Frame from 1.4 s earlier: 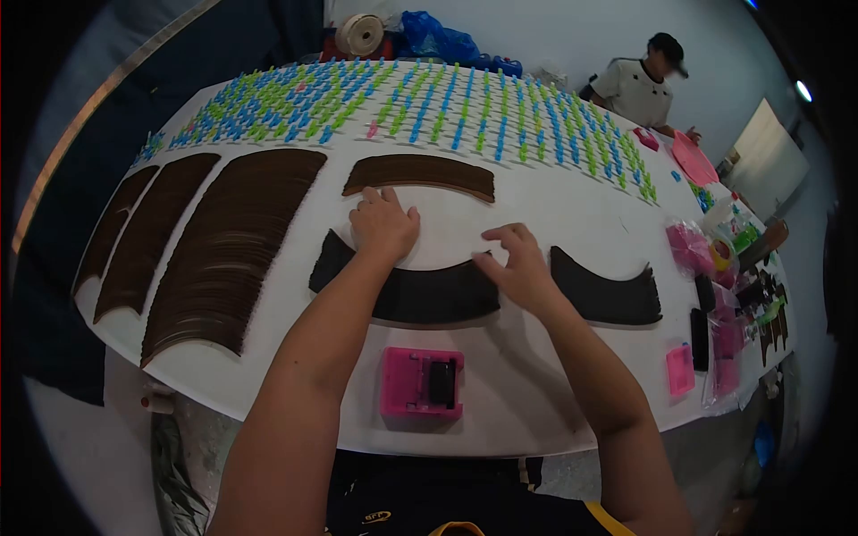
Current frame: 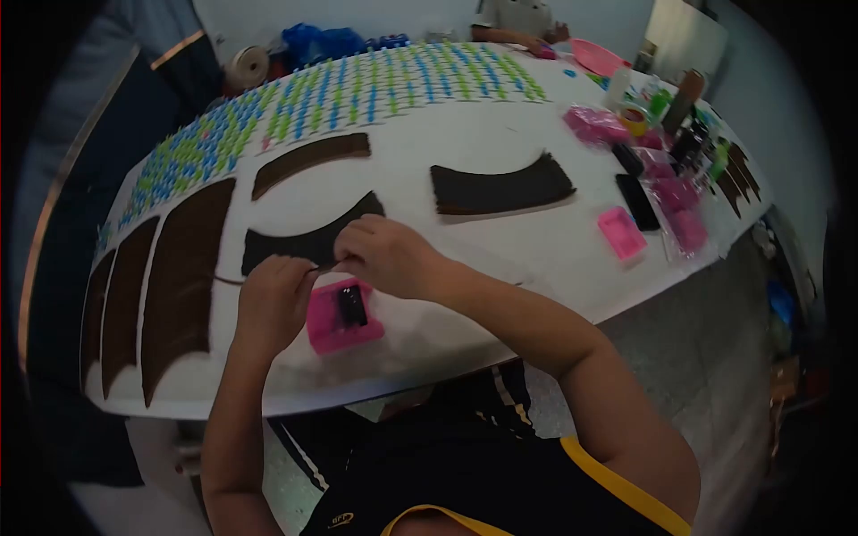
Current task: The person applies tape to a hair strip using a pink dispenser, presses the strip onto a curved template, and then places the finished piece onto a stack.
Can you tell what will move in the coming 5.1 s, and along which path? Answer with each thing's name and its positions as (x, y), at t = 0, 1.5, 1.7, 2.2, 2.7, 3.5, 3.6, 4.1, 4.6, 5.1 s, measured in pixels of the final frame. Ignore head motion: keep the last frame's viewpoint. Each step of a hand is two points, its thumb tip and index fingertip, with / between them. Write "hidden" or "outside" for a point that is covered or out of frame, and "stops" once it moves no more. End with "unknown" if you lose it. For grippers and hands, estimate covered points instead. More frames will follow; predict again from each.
thin brown strip: (284, 277) (259, 252) (264, 286) (293, 315) (295, 315) (417, 278) (416, 279) (421, 239) (401, 219) (330, 205)
left hand: (311, 276)/(308, 272) (286, 296)/(297, 298) (288, 305)/(298, 303) (316, 317)/(326, 306) (319, 314)/(327, 307) (325, 309)/(335, 303) (324, 310)/(334, 305) (341, 300)/(348, 290) (333, 293)/(329, 280) (260, 263)/(262, 255)
right hand: (343, 265)/(346, 257) (346, 300)/(336, 291) (356, 300)/(344, 291) (381, 295)/(366, 295) (384, 295)/(368, 294) (512, 255)/(502, 253) (510, 255)/(500, 253) (524, 176)/(512, 172) (512, 120)/(503, 115) (492, 183)/(473, 181)

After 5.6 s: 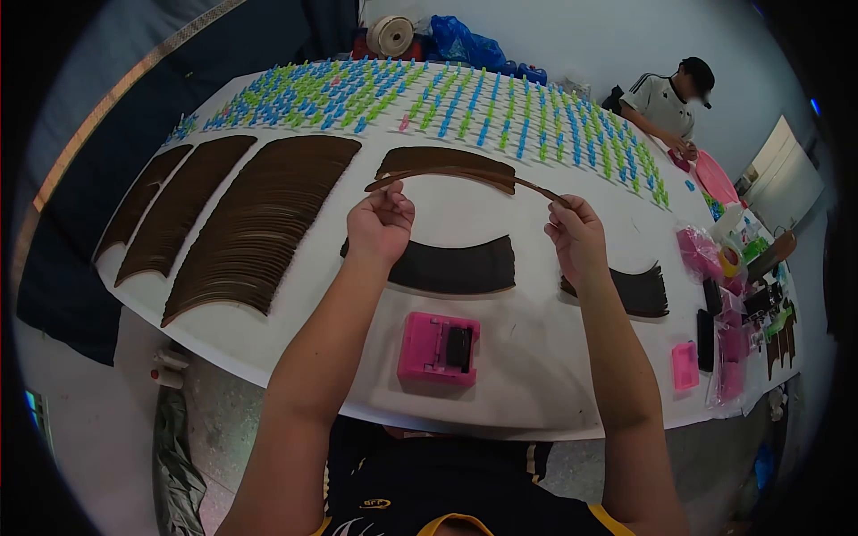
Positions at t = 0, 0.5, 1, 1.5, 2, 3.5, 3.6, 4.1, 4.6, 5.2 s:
thin brown strip: (469, 173) (442, 180) (444, 183) (447, 178) (447, 178) hidden hidden hidden hidden hidden
thin brown strip: hidden hidden hidden hidden hidden (426, 292) (426, 292) (424, 294) (411, 301) (399, 257)
left hand: (381, 191)/(390, 181) (427, 189)/(433, 188) (436, 214)/(431, 201) (442, 206)/(433, 189) (442, 204)/(433, 187) (418, 219)/(410, 208) (417, 231)/(411, 226) (412, 287)/(408, 285) (450, 309)/(450, 300) (422, 321)/(433, 325)
right hand: (558, 207)/(559, 199) (508, 192)/(509, 190) (504, 216)/(512, 204) (490, 221)/(504, 201) (489, 221)/(503, 200) (501, 301)/(503, 290) (501, 298)/(503, 290) (503, 295)/(505, 290) (499, 304)/(505, 296) (463, 344)/(463, 333)

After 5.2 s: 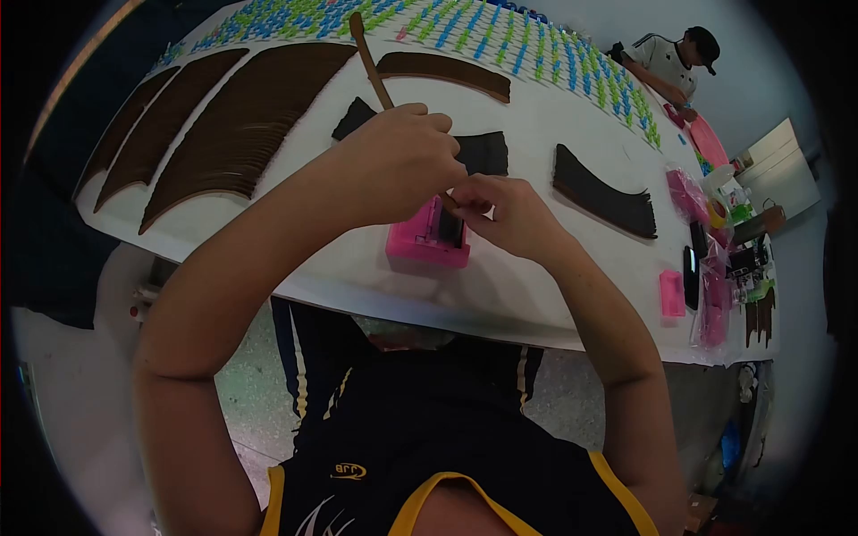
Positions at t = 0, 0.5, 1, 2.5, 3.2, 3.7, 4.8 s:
thin brown strip: (398, 121) (397, 113) (374, 142) (510, 229) (519, 231) (560, 211) (500, 129)
left hand: (419, 177)/(430, 183) (424, 181)/(419, 188) (402, 184)/(415, 189) (421, 214)/(441, 210) (423, 213)/(444, 211) (454, 216)/(467, 212) (390, 140)/(402, 131)
right hand: (458, 214)/(459, 203) (451, 213)/(447, 199) (461, 216)/(453, 203) (587, 254)/(582, 246) (598, 258)/(593, 252) (652, 222)/(647, 212) (630, 204)/(620, 184)

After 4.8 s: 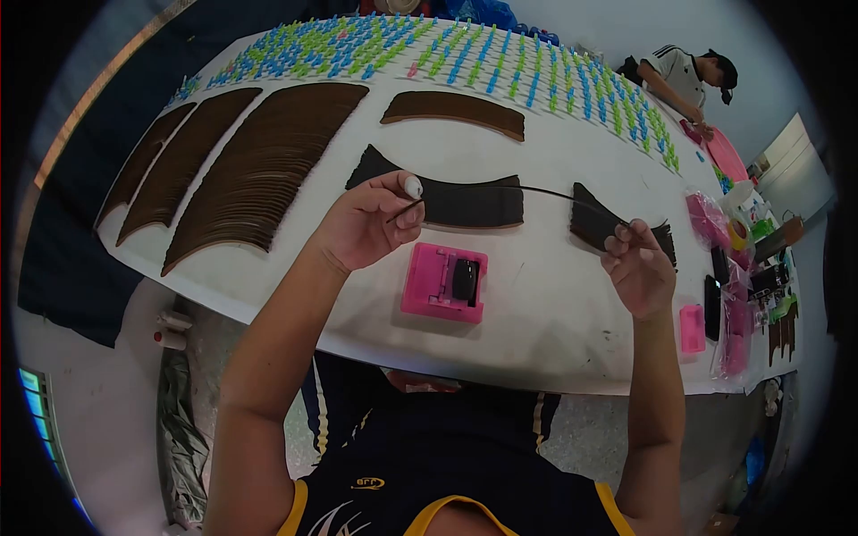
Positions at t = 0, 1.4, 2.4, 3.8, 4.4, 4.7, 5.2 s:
thin brown strip: (509, 186) (453, 129) (455, 122) hidden hidden hidden hidden
thin brown strip: hidden hidden hidden (432, 225) (432, 225) (434, 224) (411, 219)
left hand: (397, 205)/(409, 195) (436, 153)/(435, 147) (446, 148)/(438, 132) (438, 150)/(414, 132) (435, 148)/(411, 129) (431, 154)/(422, 145) (451, 230)/(448, 221)
right hand: (645, 253)/(635, 233) (515, 157)/(520, 150) (502, 165)/(512, 147) (513, 233)/(516, 209) (517, 232)/(518, 225) (518, 229)/(521, 223) (509, 237)/(508, 228)

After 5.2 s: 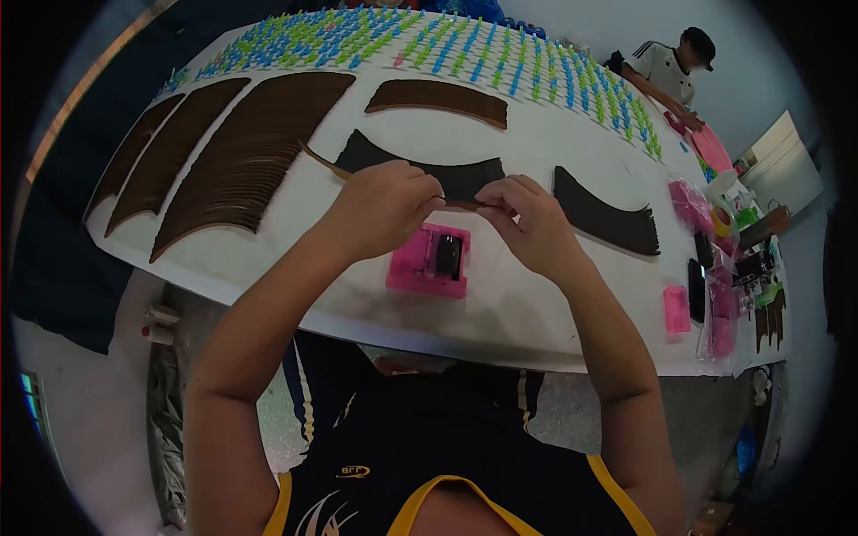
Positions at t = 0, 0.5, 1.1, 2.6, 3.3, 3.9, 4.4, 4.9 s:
thin brown strip: (395, 194) (384, 158) (377, 155) (502, 259) (525, 259) (563, 190) (510, 200) (482, 132)
left hand: (434, 204)/(431, 196) (407, 212)/(419, 219) (399, 218)/(410, 227) (419, 248)/(436, 247) (422, 246)/(442, 244) (471, 242)/(480, 228) (409, 199)/(417, 188) (368, 151)/(376, 144)
right hand: (490, 211)/(490, 202) (451, 247)/(452, 237) (447, 249)/(445, 237) (581, 277)/(572, 270) (606, 278)/(600, 272) (678, 149)/(670, 137) (641, 226)/(635, 221) (579, 183)/(585, 172)

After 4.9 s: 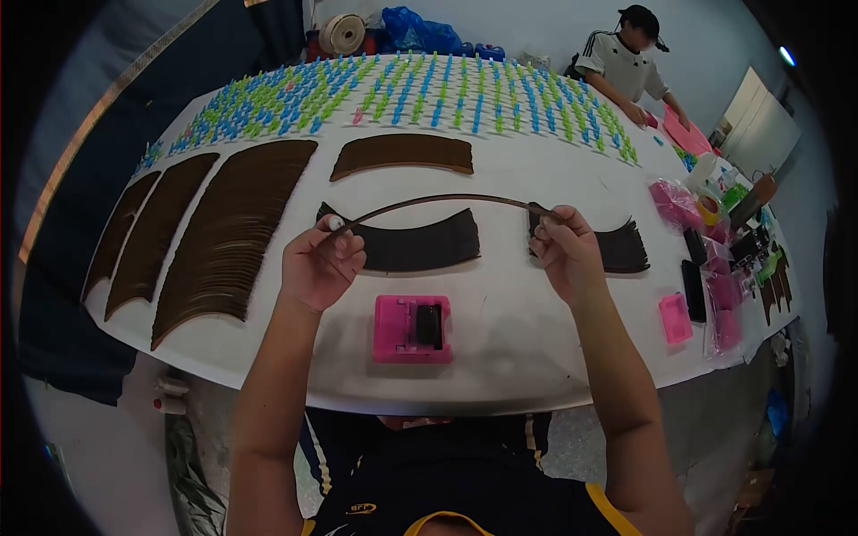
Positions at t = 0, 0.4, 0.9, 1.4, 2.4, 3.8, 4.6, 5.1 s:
thin brown strip: (440, 197) (411, 169) (399, 175) (399, 175) (401, 169) hidden hidden hidden
thin brown strip: hidden hidden hidden hidden hidden (390, 273) (353, 271) (368, 248)
left hand: (330, 238)/(336, 231) (362, 192)/(369, 184) (396, 209)/(396, 204) (395, 205)/(384, 190) (398, 197)/(385, 181) (385, 199)/(363, 184) (385, 291)/(392, 286) (388, 305)/(390, 310)
right hand: (549, 227)/(554, 214) (489, 178)/(492, 172) (465, 185)/(469, 182) (454, 216)/(463, 198) (446, 201)/(462, 180) (471, 266)/(472, 259) (449, 301)/(445, 289) (424, 321)/(424, 310)

